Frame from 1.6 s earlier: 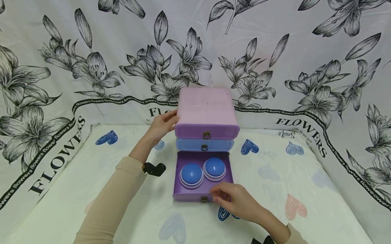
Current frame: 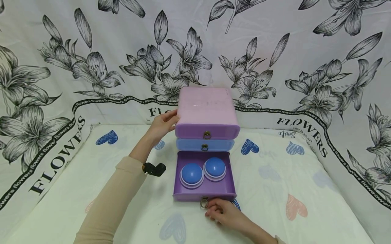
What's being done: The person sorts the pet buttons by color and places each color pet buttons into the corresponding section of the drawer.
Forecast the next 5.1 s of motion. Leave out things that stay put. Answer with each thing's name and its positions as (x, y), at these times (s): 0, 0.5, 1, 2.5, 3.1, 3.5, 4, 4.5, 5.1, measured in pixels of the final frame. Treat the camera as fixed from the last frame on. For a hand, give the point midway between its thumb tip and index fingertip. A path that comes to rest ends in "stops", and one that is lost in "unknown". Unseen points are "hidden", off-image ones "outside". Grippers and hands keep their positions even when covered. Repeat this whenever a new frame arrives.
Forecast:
purple drawer with ring pull: (205, 183) (205, 183) (204, 180) (204, 166) (203, 160) (203, 158) (203, 156) (203, 155) hidden
right hand: (202, 212) (196, 209) (197, 204) (197, 177) (196, 169) (197, 166) stops

